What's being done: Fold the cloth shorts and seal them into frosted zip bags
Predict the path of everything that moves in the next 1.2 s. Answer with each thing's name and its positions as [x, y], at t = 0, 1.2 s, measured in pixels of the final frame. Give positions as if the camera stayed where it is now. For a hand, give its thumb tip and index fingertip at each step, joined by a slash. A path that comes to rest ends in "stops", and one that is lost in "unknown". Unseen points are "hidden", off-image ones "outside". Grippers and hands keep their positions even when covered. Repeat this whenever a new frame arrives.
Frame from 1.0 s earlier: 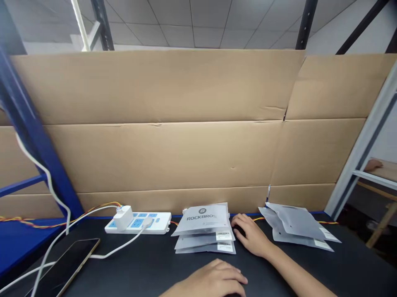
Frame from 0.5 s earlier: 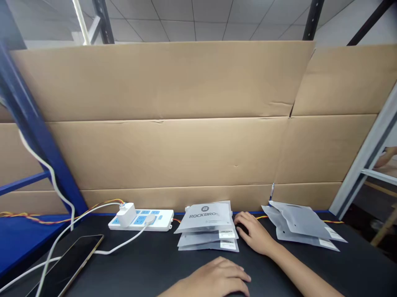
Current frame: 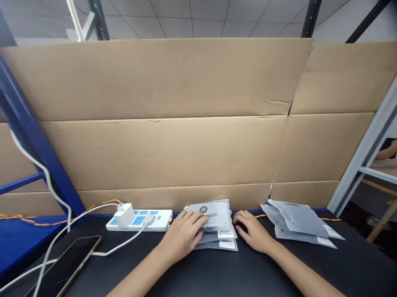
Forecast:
frosted zip bag with ROCKBROS logo: [207, 215] outside
left hand: [200, 229]/[209, 219] outside
right hand: [239, 226]/[235, 227] outside

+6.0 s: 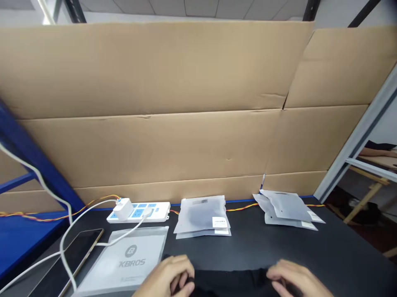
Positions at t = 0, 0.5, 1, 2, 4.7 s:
black cloth shorts: [231, 284] [217, 268] [219, 259] [217, 262] hidden
left hand: [190, 266]/[190, 269] [190, 233]/[188, 241] [189, 229]/[187, 238] [192, 234]/[191, 244] unknown
right hand: [268, 265]/[263, 267] [247, 224]/[245, 229] stops

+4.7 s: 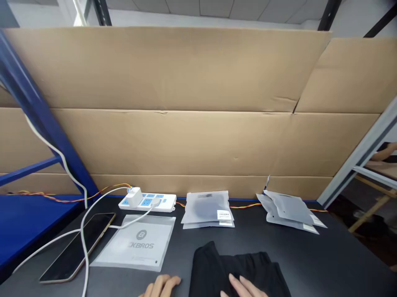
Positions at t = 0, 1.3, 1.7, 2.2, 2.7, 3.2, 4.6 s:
frosted zip bag with ROCKBROS logo: [138, 242] hidden [201, 267] [199, 273] [214, 276] [210, 278] [235, 268]
black cloth shorts: hidden hidden [273, 263] [239, 247] [229, 248] [222, 259] hidden

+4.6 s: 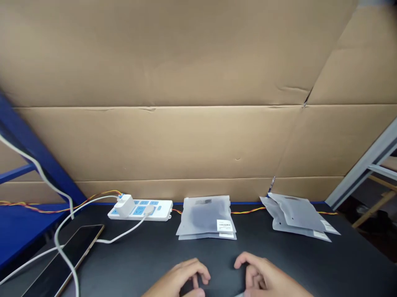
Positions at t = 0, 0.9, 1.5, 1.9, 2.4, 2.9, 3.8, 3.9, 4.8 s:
frosted zip bag with ROCKBROS logo: [239, 295] [215, 293] [231, 286] [213, 275] [273, 207] [288, 206] [296, 210] stops
left hand: [205, 293]/[211, 288] [216, 294]/[207, 294] [199, 277]/[202, 270] [197, 264]/[191, 275] [204, 269]/[199, 280] [206, 272]/[200, 281] [212, 283]/[220, 279] [211, 280]/[219, 278] [213, 275]/[217, 276]
right hand: outside/[233, 274] outside/[215, 272] [246, 246]/[244, 241] outside/[204, 289] [283, 217]/[273, 195] [293, 216]/[289, 195] [240, 234]/[239, 240] stops

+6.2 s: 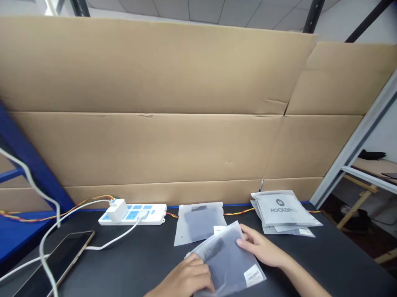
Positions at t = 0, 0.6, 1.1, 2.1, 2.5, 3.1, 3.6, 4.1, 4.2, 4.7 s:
frosted zip bag with white label: [226, 262] [218, 286] [215, 289] [209, 275] [207, 273] [207, 273] [207, 274] [207, 276] [207, 277] [209, 280]
left hand: outside [208, 278]/[208, 277] [220, 294]/outside [196, 246]/[192, 260] [194, 244]/[191, 258] [195, 244]/[192, 258] [196, 246]/[193, 259] [197, 249]/[199, 255] [197, 250]/[201, 247] [200, 261]/[210, 252]
right hand: [239, 238]/[231, 235] [230, 288]/[229, 284] [214, 292]/[220, 296] [227, 263]/[224, 266] [231, 273]/[226, 263] [231, 270]/[229, 265] [229, 276]/[227, 271] [226, 269]/[224, 267] [227, 272]/[224, 267] [233, 287]/[225, 271]

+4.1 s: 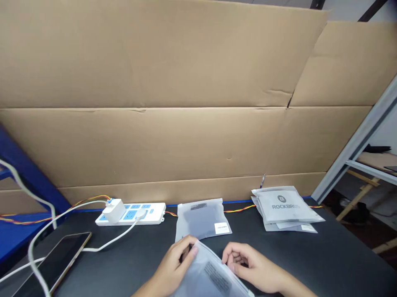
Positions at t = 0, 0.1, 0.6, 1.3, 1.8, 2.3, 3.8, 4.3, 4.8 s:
frosted zip bag with white label: [208, 276] [208, 276] [210, 279] [218, 284] [209, 286] [211, 285] [147, 242] stops
left hand: [197, 249]/[199, 255] [197, 250]/[201, 247] [200, 261]/[210, 252] [204, 268]/[201, 272] [203, 267]/[204, 273] [207, 268]/[211, 255] unknown
right hand: [227, 270]/[225, 268] [228, 273]/[225, 268] [235, 288]/[226, 272] [236, 279]/[231, 269] [224, 293]/outside outside unknown

